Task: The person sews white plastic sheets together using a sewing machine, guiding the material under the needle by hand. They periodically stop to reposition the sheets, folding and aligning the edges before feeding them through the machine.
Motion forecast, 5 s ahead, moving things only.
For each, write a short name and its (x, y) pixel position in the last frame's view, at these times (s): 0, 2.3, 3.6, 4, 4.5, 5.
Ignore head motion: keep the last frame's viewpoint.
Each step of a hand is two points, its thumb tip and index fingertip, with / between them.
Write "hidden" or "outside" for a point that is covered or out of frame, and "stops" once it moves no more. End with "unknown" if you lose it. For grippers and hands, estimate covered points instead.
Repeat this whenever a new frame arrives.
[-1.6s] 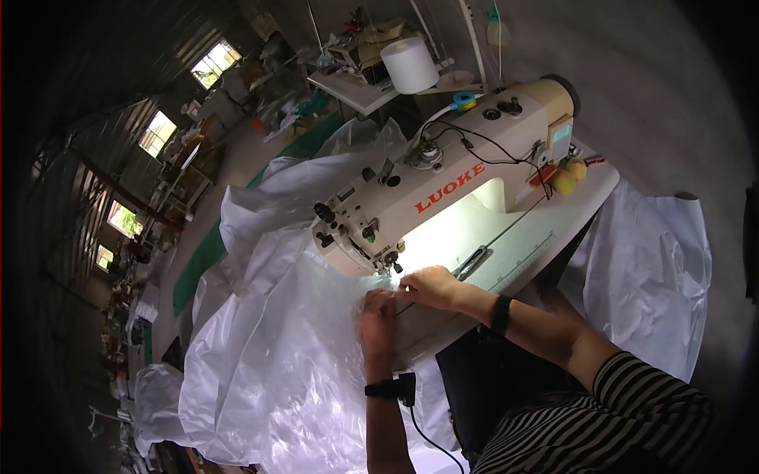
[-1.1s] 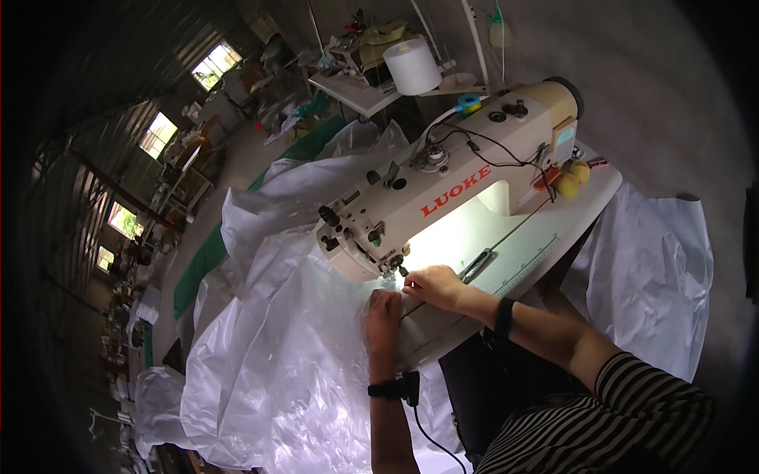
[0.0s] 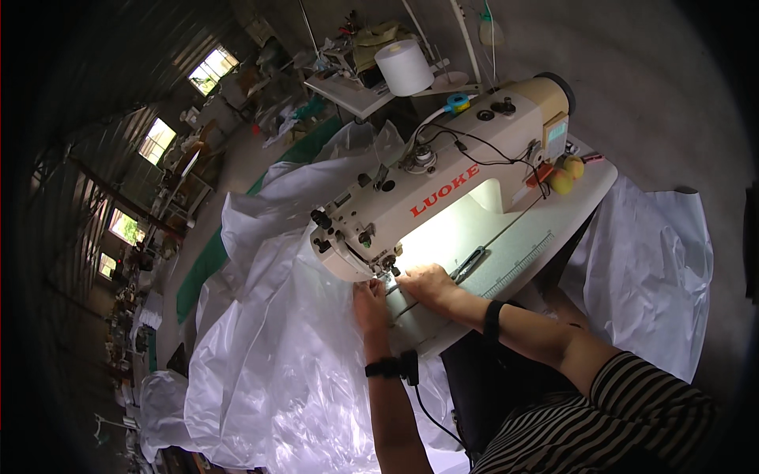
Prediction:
white plastic bag with clear liner: (302, 361) (338, 384) (359, 390) (360, 388) (355, 384) (327, 383)
left hand: (382, 286)/(376, 287) (316, 453)/(309, 450) (430, 406)/(429, 401) (495, 410)/(494, 410) (460, 403)/(457, 394) (370, 361)/(351, 341)
right hand: (407, 284)/(406, 283) (461, 398)/(451, 402) (500, 392)/(492, 391) (497, 394)/(491, 378) (500, 387)/(481, 363) (449, 363)/(433, 339)

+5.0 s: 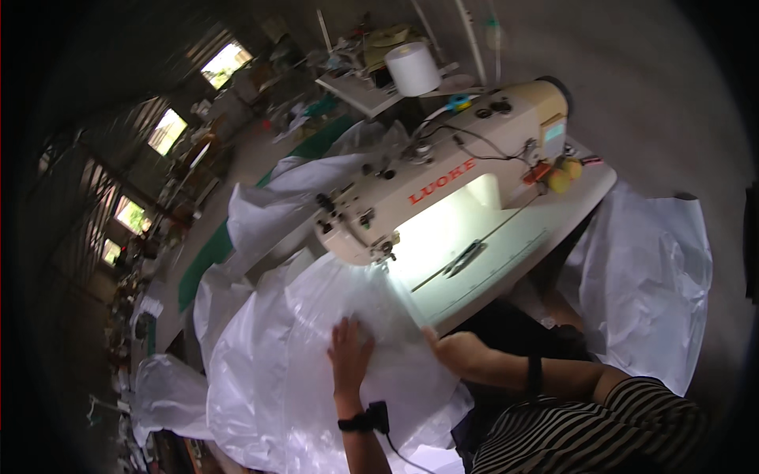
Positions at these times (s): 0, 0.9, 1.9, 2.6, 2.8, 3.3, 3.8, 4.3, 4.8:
white plastic bag with clear liner: (326, 361) (322, 349) (367, 355) (366, 356) (367, 362) (373, 354) (367, 356) (354, 349) (347, 341)
left hand: (370, 343)/(353, 323) (266, 417)/(260, 418) (323, 357)/(308, 340) (407, 406)/(392, 388) (370, 370)/(348, 353) (357, 369)/(334, 354) (324, 378)/(304, 366) (342, 357)/(320, 344) (318, 332)/(301, 319)
right hand: (447, 350)/(433, 326) (439, 385)/(429, 375) (506, 409)/(494, 398) (501, 399)/(493, 383) (506, 395)/(496, 373) (514, 398)/(500, 371) (503, 392)/(485, 369) (470, 377)/(450, 355) (444, 359)/(432, 329)

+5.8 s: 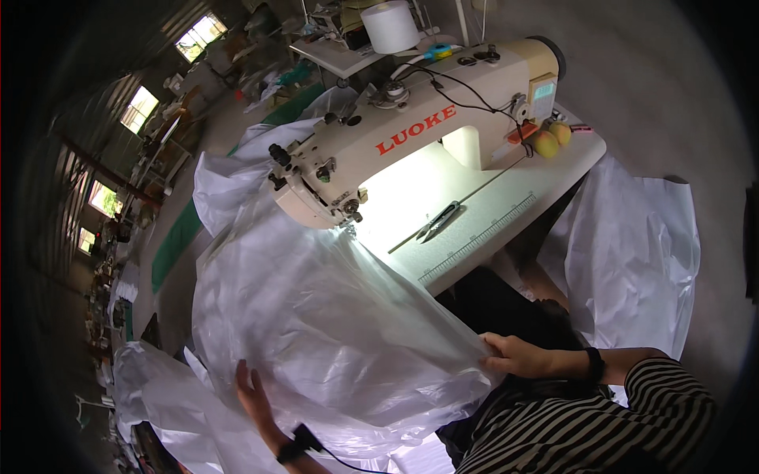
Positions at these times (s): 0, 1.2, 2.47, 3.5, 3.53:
white plastic bag with clear liner: (320, 332) (288, 339) (284, 332) (254, 356) (255, 360)
metal thread snips: (440, 220) (440, 220) (440, 220) (425, 227) (422, 229)
left hand: (243, 394)/(237, 386) (294, 449)/(289, 445) (241, 439)/(234, 437) stops
right hand: (477, 373)/(467, 353) (448, 377)/(420, 351) (379, 299)/(370, 276) (425, 233)/(421, 227) (425, 233)/(424, 228)

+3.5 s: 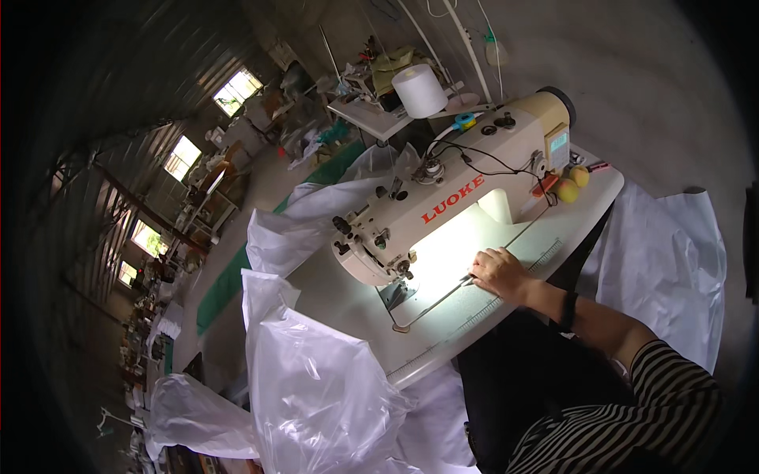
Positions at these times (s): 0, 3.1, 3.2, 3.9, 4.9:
white plastic bag with clear liner: (320, 389) (278, 370) (263, 411) outside hidden
metal thread snips: (474, 276) (458, 282) stops
right hand: (479, 279)/(477, 275) (237, 421)/(242, 429) (258, 454)/(264, 462) outside (240, 326)/(234, 336)

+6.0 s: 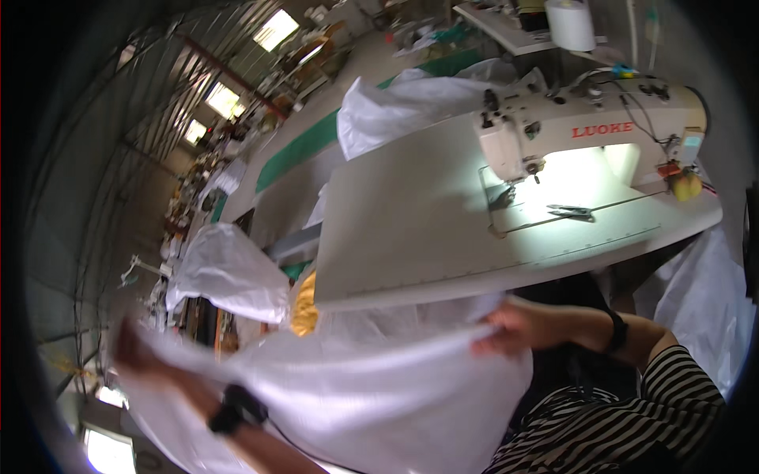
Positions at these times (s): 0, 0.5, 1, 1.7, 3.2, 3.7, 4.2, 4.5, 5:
white plastic bag with clear liner: (356, 403) (359, 322) (393, 335) (361, 315) hidden hidden hidden hidden hidden
white woven plastic sheet: (706, 302) (706, 302) (706, 302) (706, 302) hidden (620, 180) (473, 226) (423, 170) (559, 336)
red and black pen: (708, 187) (708, 187) (708, 187) (708, 187) (708, 187) (708, 187) (708, 187) (702, 187) (689, 162)
left hand: (128, 350)/(125, 324) (417, 254)/(400, 235) (429, 251)/(432, 240) (403, 211)/(407, 206) (426, 237)/(421, 236) (349, 271)/(348, 270) (395, 258)/(390, 250) (408, 252)/(404, 246) (430, 213)/(426, 210)
right hand: (476, 352)/(478, 354) (511, 294)/(511, 286) (484, 332)/(487, 334) (434, 349)/(430, 336) unknown

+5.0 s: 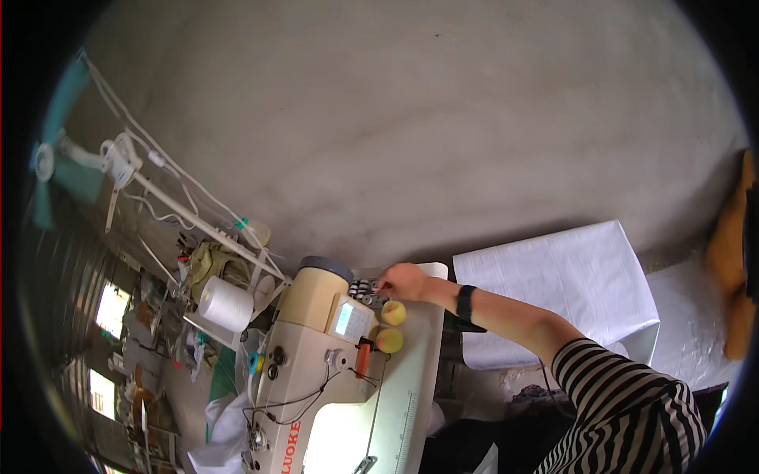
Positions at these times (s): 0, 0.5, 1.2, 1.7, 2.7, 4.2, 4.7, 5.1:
white woven plastic sheet: (489, 462) outside outside outside outside outside outside outside
right hand: (381, 296)/(382, 290) (378, 311)/(372, 304) outside outside outside outside outside outside

